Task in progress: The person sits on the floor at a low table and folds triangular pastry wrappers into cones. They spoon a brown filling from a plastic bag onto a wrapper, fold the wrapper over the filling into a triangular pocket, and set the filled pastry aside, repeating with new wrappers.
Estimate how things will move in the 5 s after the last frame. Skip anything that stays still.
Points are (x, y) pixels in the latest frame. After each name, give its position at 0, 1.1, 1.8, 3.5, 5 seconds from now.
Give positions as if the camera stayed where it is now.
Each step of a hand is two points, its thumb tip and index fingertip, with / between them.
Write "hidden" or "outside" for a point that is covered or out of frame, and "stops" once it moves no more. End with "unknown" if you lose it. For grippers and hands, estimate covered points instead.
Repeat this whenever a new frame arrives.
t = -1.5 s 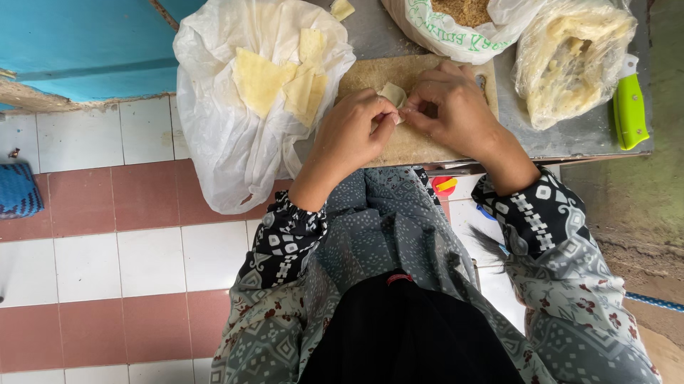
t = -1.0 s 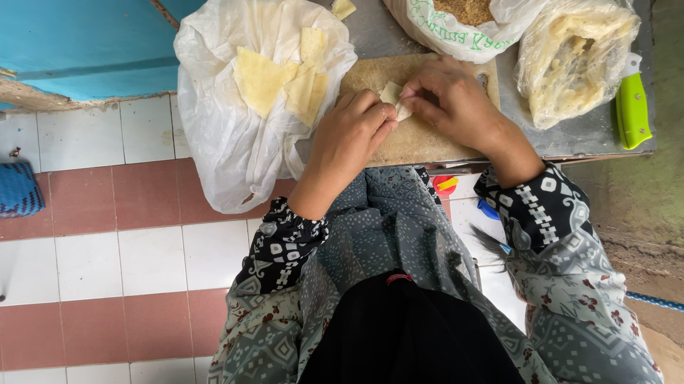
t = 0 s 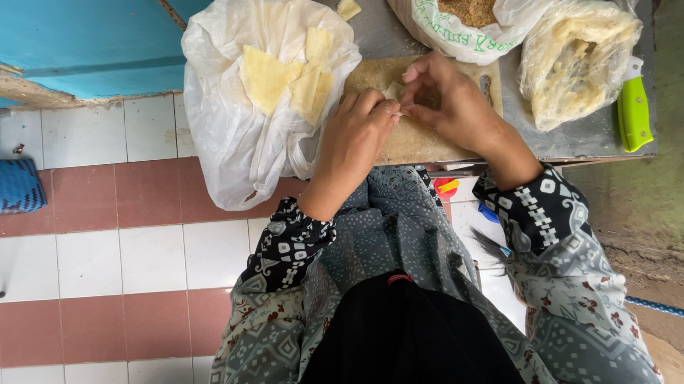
pale triangular pastry wrapper: (265, 77) (265, 77) (265, 77) (265, 77) (357, 130)
left hand: (397, 118)/(395, 106) (395, 110)/(392, 99) (391, 119)/(385, 85) (269, 114)/(258, 95) (362, 131)/(360, 112)
right hand: (411, 113)/(411, 80) (406, 110)/(408, 75) (413, 98)/(403, 52) outside (407, 129)/(425, 68)

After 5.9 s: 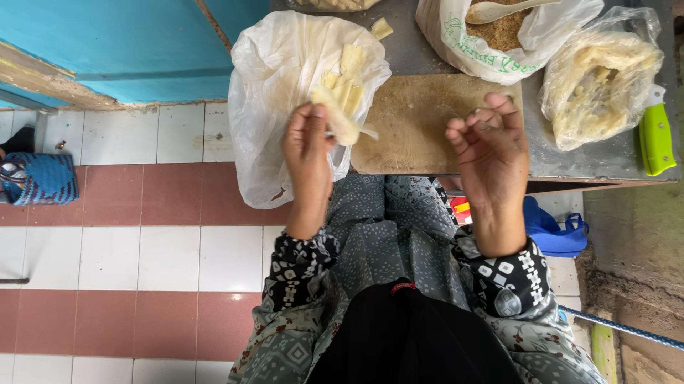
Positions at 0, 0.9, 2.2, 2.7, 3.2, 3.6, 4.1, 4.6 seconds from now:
pale triangular pastry wrapper: (484, 121) (441, 102) (447, 134) (423, 150) (424, 149) (432, 154) (430, 132) (430, 132)
pale triangular pastry wrapper: (338, 116) (302, 74) (312, 79) stops
left hand: (319, 112)/(328, 106) (301, 89)/(288, 62) (446, 124)/(440, 106) (411, 139)/(400, 121) (407, 141)/(397, 139) (433, 129)/(424, 132) (413, 125)/(409, 123) (408, 130)/(403, 132)
right hand: (484, 120)/(494, 95) (442, 121)/(448, 102) (550, 127)/(528, 109) (451, 144)/(427, 126) (439, 177)/(427, 120) (532, 96)/(516, 84) (530, 20)/(525, 23) outside

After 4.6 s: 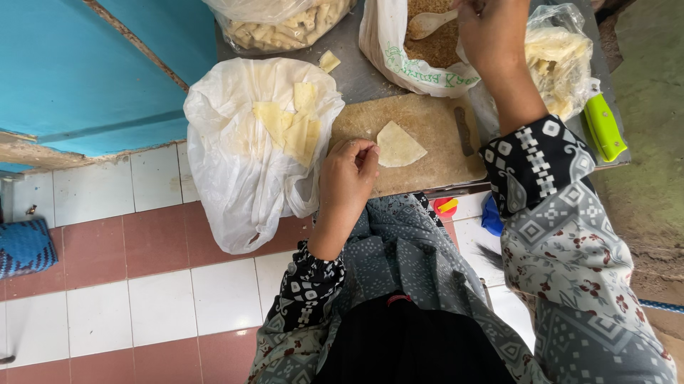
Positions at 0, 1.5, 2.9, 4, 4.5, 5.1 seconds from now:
white plastic spoon: (432, 22) (415, 138) hidden (435, 38) stops
left hand: (376, 148)/(373, 149) (382, 146)/(379, 143) (393, 154)/(391, 149) (398, 150)/(394, 137) (396, 164)/(394, 151) (399, 144)/(391, 142)
right hand: (465, 4)/(457, 4) (467, 130)/(460, 126) (481, 53)/(479, 37) (412, 144)/(416, 133) (420, 166)/(411, 150) (411, 150)/(417, 147)

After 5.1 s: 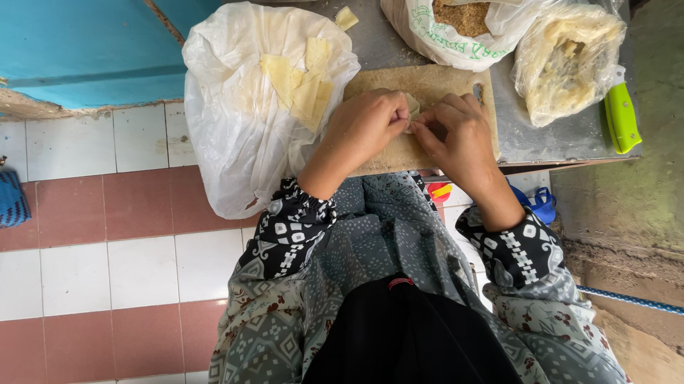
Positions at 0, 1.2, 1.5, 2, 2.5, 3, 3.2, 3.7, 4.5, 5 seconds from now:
pale triangular pastry wrapper: (413, 114) (404, 112) (408, 109) (401, 107) (406, 98) (399, 94) (401, 93) hidden hidden hidden
pale triangular pastry wrapper: (279, 77) (279, 77) (279, 77) (279, 77) (279, 77) (279, 77) (279, 77) (279, 77) (294, 73) (348, 107)
left hand: (406, 121)/(398, 118) (399, 127)/(397, 119) (401, 122)/(394, 116) (399, 121)/(400, 89) (395, 118)/(400, 97) (386, 103)/(381, 55) (342, 100)/(327, 49) (286, 126)/(258, 92) (284, 123)/(272, 100) (354, 117)/(335, 82)
right hand: (418, 128)/(425, 125) (411, 130)/(411, 116) (412, 129)/(417, 102) (409, 119)/(413, 97) (418, 114)/(417, 83) (417, 104)/(413, 46) (410, 98)/(407, 36) unknown

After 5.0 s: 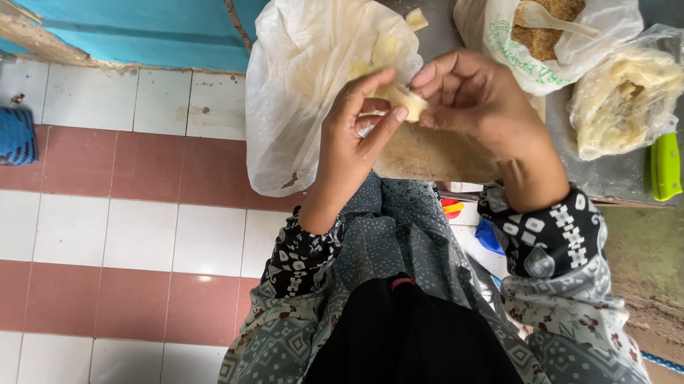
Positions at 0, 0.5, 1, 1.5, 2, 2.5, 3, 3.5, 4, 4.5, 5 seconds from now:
pale triangular pastry wrapper: (405, 101) (466, 111) (433, 117) (422, 124) (479, 122) (486, 144) (445, 143) (446, 142) (444, 143) (443, 146) (458, 137)
left hand: (402, 113)/(392, 76) (412, 148)/(416, 139) (410, 116)/(399, 109) (405, 107)/(395, 109) (467, 106)/(465, 105) (463, 133)/(476, 102) (425, 138)/(424, 104) (426, 132)/(416, 129) (421, 130)/(413, 132) (425, 137)/(414, 138) (444, 131)/(441, 128)
right hand: (428, 115)/(423, 79) (472, 110)/(489, 83) (424, 169)/(410, 126) (456, 177)/(449, 142) (594, 112)/(591, 91) (622, 114)/(600, 97) (458, 143)/(446, 125) (469, 148)/(460, 122) (458, 160)/(453, 125) (572, 49)/(579, 17) (545, 30)/outside

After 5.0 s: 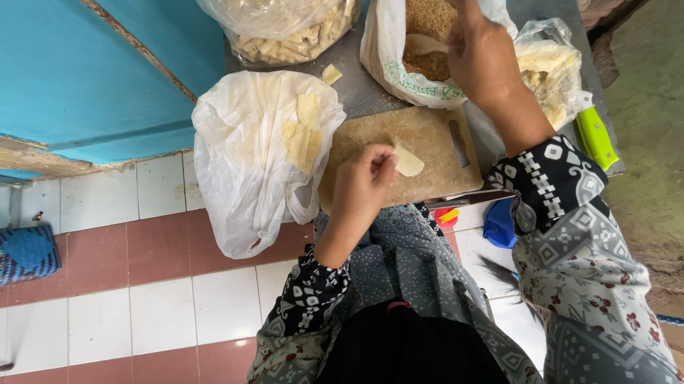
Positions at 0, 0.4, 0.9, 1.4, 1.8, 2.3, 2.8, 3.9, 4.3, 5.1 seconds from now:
white plastic spoon: (427, 45) (428, 48) (450, 64) (411, 161) (405, 163) hidden hidden hidden hidden hidden
left hand: (397, 156)/(395, 154) (378, 168)/(376, 165) (378, 170)/(374, 164) (380, 168)/(377, 160) (386, 165)/(383, 158) (388, 165)/(394, 163) (396, 166)/(389, 159) (386, 177)/(390, 170) (391, 177)/(394, 166) (389, 169)/(386, 162)
right hand: (462, 44)/(454, 11) (458, 25)/(459, 25) (498, 49)/(527, 12) (452, 164)/(476, 127) (436, 179)/(438, 174) unknown

